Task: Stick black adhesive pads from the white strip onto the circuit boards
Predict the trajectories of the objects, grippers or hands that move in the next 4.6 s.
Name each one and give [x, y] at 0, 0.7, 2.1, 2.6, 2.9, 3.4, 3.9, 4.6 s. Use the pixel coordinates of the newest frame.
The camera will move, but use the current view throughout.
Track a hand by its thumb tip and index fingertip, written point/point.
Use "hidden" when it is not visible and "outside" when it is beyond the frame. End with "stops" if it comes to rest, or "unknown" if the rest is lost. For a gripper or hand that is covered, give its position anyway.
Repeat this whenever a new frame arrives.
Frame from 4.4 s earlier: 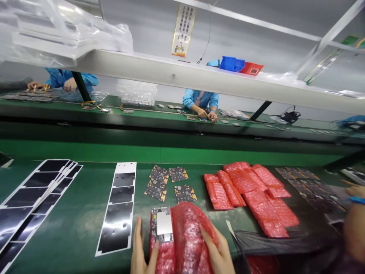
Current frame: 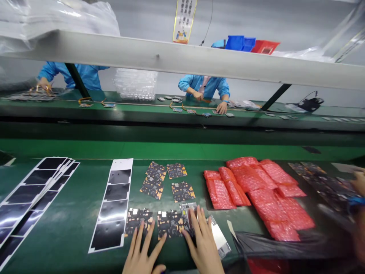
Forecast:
dark circuit board: [139, 221] [148, 212] stops
dark circuit board: [170, 223] [174, 216] [175, 212] [174, 213] [183, 213] [181, 214] [181, 212] [179, 215]
dark circuit board: [189, 215] [193, 217] [142, 238] [141, 241] stops
dark circuit board: [217, 237] [214, 223] [183, 241] [174, 243] [174, 251] stops
black adhesive pad: [116, 192] [116, 192] [116, 192] [116, 192] [116, 192] [116, 192] [125, 191] [117, 196]
left hand: [157, 248]/[166, 231] [164, 235]/[173, 219] [138, 242]/[136, 237] [167, 257]/[178, 245] unknown
right hand: [187, 231]/[190, 211] [197, 238]/[194, 218] [177, 246]/[176, 242] [178, 231]/[169, 214] [186, 233]/[178, 215] [175, 198]/[169, 188] [173, 228]/[174, 204] [152, 265]/[150, 228]

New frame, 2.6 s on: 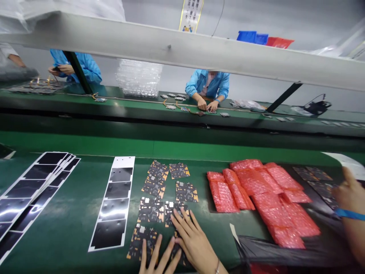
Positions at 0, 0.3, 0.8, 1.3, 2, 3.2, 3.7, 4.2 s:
white backing strip with black pads: [114, 203] [114, 203] [114, 203] [121, 200] [113, 203] [160, 235] [170, 232] [174, 229]
dark circuit board: [176, 214] [184, 214] [183, 215] [183, 213] [183, 218] [189, 218] [189, 218] hidden
dark circuit board: [181, 253] [183, 263] stops
black adhesive pad: [120, 174] [120, 174] [120, 174] [123, 174] [122, 178] [163, 235] [221, 213] [177, 235]
black adhesive pad: [117, 190] [117, 190] [117, 190] [125, 189] [118, 194] hidden [168, 256] [175, 267]
right hand: [180, 232]/[171, 214] [187, 235]/[179, 216] [177, 198]/[171, 188] [174, 229]/[176, 205] [153, 267]/[153, 230] [167, 263]/[160, 258] [230, 230]/[223, 224] [198, 240]/[195, 221]

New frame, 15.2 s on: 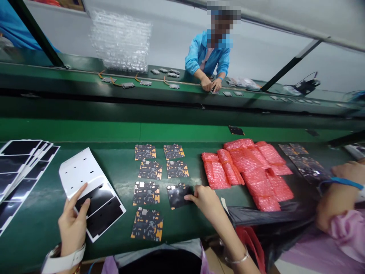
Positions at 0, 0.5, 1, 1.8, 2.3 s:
white backing strip with black pads: hidden hidden [128, 219] [155, 222] [167, 202]
dark circuit board: [180, 196] [180, 200] [199, 132] stops
black adhesive pad: [181, 196] [180, 200] [199, 132] stops
black adhesive pad: hidden hidden [128, 233] [166, 225] [226, 178]
right hand: [186, 197]/[196, 199] [183, 189]/[192, 186] [177, 152]/[176, 148] [166, 257]/[166, 258] [238, 188]/[226, 179]

